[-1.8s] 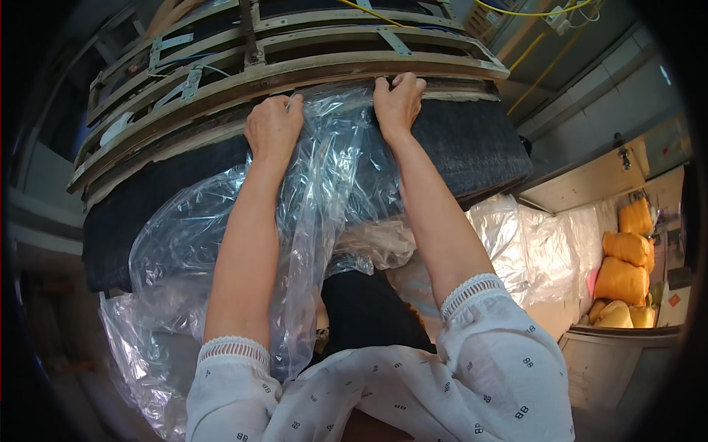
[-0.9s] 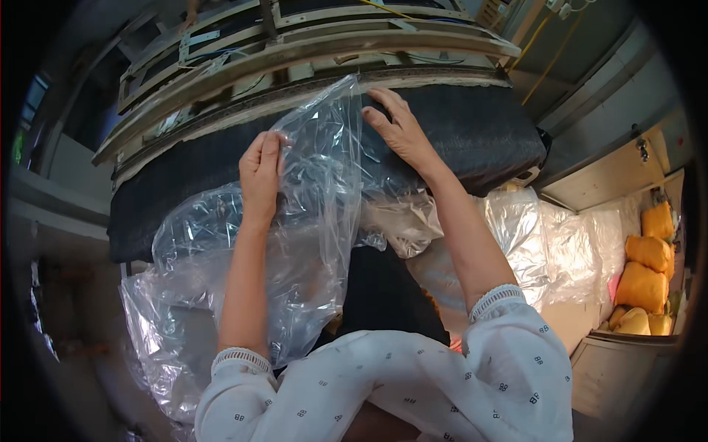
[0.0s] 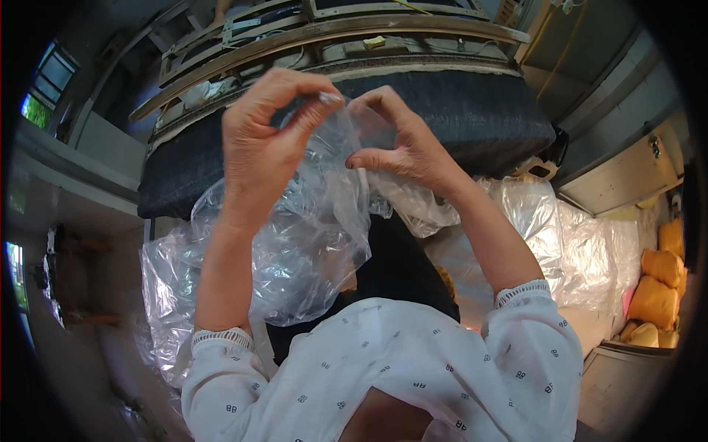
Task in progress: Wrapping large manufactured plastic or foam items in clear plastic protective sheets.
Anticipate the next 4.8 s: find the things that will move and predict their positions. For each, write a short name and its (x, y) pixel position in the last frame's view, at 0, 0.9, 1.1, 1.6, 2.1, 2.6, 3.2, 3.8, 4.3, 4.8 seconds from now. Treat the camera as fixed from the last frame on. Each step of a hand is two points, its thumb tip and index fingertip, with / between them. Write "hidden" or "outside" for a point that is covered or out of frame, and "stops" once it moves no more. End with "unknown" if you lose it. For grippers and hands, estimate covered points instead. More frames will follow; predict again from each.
clear plastic sheet: (304, 227) (368, 157) (355, 169) (355, 175) (367, 187) (371, 185) (361, 170) (331, 118) stops
clear plastic sheet: (518, 230) (518, 230) (518, 230) (518, 230) (518, 230) (509, 247) (536, 251) (501, 248) (344, 191) (280, 246)
left hand: (333, 106)/(333, 96) (141, 184)/(139, 184) (130, 193)/(127, 192) (128, 170)/(125, 168) (222, 128)/(217, 114) (214, 128)/(210, 116) (215, 118)/(211, 108) (469, 213)/(465, 212) (184, 132)/(181, 132) (188, 264)/(186, 258)
right hand: (355, 135)/(366, 121) (555, 67)/(566, 71) (509, 97)/(522, 87) (517, 94)/(529, 81) (543, 155)/(540, 157) (502, 235)/(503, 237) (578, 250)/(572, 252) (531, 231)/(536, 212) (328, 379)/(301, 361) (291, 192)/(266, 158)

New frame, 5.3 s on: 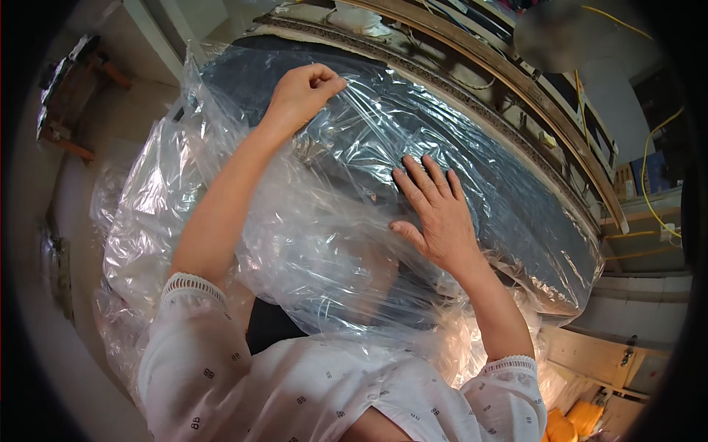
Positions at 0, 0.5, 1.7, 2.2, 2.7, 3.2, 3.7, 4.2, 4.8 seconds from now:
clear plastic sheet: (326, 227) (296, 238) (271, 202) (264, 194) (301, 185) (313, 211) (442, 278) (460, 262) (428, 253)
left hand: (343, 86)/(335, 88) (312, 69)/(310, 67) (227, 63)/(222, 61) (195, 50)/(190, 51) (213, 35)/(214, 36) (247, 37)/(229, 29) (203, 49)/(202, 39) (161, 66)/(152, 65) (84, 100)/(82, 100)
right hand: (395, 226)/(402, 173) (398, 183)/(396, 150) (459, 190)/(467, 198) (461, 189)/(467, 195) (482, 184)/(485, 189) (495, 275)/(499, 272) (586, 322)/(588, 317) (570, 276)/(580, 263) (548, 235)/(559, 217)

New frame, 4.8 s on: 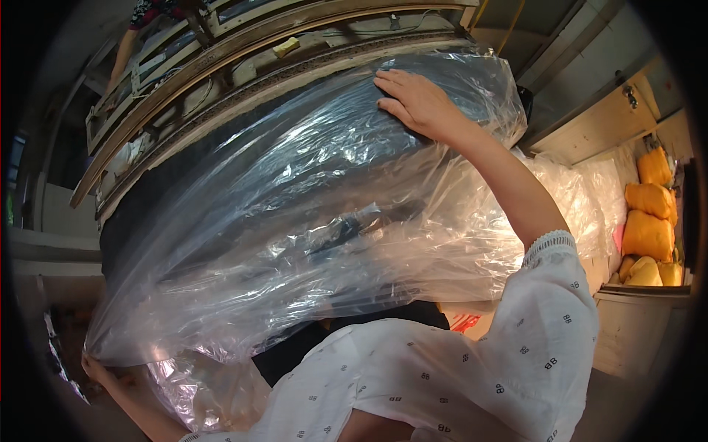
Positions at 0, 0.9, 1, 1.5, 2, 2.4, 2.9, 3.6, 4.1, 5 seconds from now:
clear plastic sheet: (321, 227) (268, 234) (268, 229) (273, 214) (273, 216) (337, 204) (388, 200) (392, 194) (350, 215) (303, 216)
left hand: (83, 345)/(83, 346) (104, 219)/(106, 218) (106, 210)/(108, 210) (105, 200)/(105, 205) (108, 196)/(109, 206) (76, 276)/(72, 279) (197, 190)/(195, 193) (211, 220)/(201, 222) (148, 289)/(148, 289) (111, 280)/(115, 272)
right hand: (387, 101)/(381, 76) (474, 36)/(476, 35) (473, 34)/(476, 34) (472, 30)/(480, 30) (495, 35)/(494, 30) (452, 93)/(455, 75) (470, 103)/(474, 85) (475, 55)/(483, 51) (421, 118)/(419, 84) (405, 23)/(404, 24)

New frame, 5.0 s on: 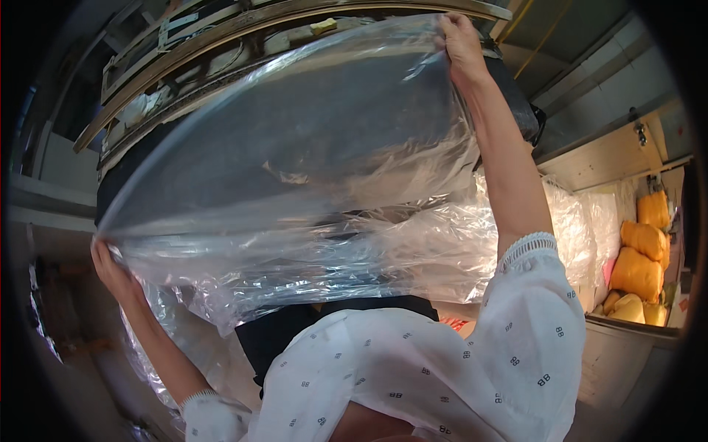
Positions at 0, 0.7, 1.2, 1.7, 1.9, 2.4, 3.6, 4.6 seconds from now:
clear plastic sheet: (310, 193) (309, 180) (310, 177) (290, 208) (271, 233) (264, 209) (249, 220) (311, 204)
left hand: (99, 241)/(104, 233) (137, 126)/(135, 137) (130, 136)/(128, 144) (162, 150)/(159, 143) (260, 89)/(255, 81) (170, 280)/(144, 284) (306, 323)/(322, 312) (276, 218)/(262, 211)
right hand: (433, 23)/(432, 24) (443, 37)/(453, 38) (464, 31)/(471, 41) (478, 75)/(483, 75) (389, 95)/(386, 81) (383, 97)/(376, 74) (260, 200)/(250, 165) (329, 215)/(305, 206)

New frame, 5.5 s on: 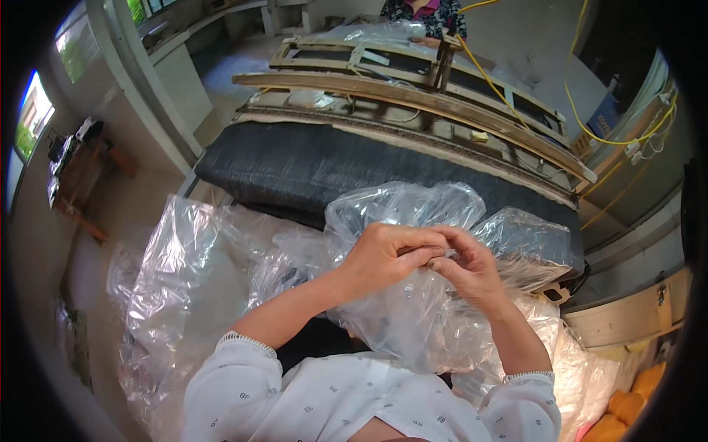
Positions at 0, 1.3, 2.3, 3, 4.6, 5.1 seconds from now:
clear plastic sheet: (398, 276) (416, 232) (421, 229) (430, 258) (441, 321) (457, 281)
left hand: (435, 252)/(442, 244) (422, 136)/(412, 136) (419, 138)/(413, 144) (437, 186)/(429, 162) (199, 140)/(197, 137) (190, 152)/(186, 151)
right hand: (434, 263)/(429, 231) (482, 153)/(485, 155) (487, 164)/(492, 170) (473, 226)/(466, 215) (616, 355)/(617, 357) (563, 237)/(571, 225)

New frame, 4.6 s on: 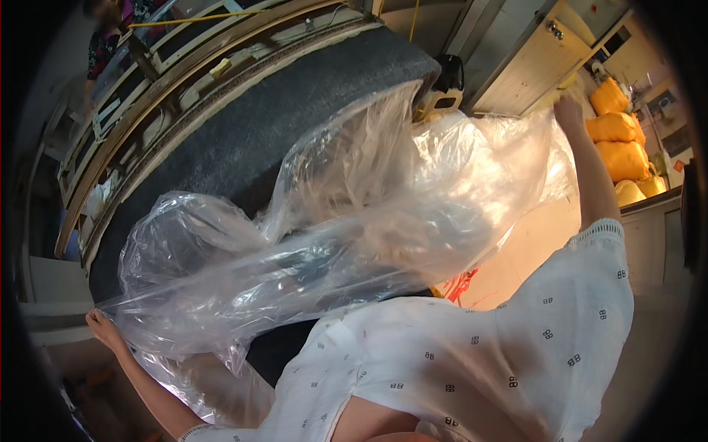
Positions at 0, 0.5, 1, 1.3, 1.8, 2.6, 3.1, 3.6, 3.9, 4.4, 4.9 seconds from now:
clear plastic sheet: (326, 254) (333, 188) (238, 247) (263, 247) (215, 261) (235, 238) (292, 231) (296, 188) (296, 217) (295, 209) (287, 230)
left hand: (94, 311)/(92, 310) (104, 321)/(102, 323) (96, 272)/(97, 275) (88, 275)/(90, 277) (90, 277)/(94, 280) (91, 285)/(92, 289) (94, 280)/(93, 282) (94, 278)/(94, 280) (95, 288)/(93, 290) (94, 292)/(94, 295) (60, 324)/(61, 324)
right hand: (556, 109)/(559, 111) (392, 61)/(392, 44) (405, 25)/(405, 21) (232, 218)/(224, 225) (228, 282)/(223, 279) (437, 86)/(426, 65) (465, 110)/(466, 82) (454, 160)/(448, 131) (392, 129)/(400, 95) (367, 84)/(364, 79) (357, 129)/(357, 129)

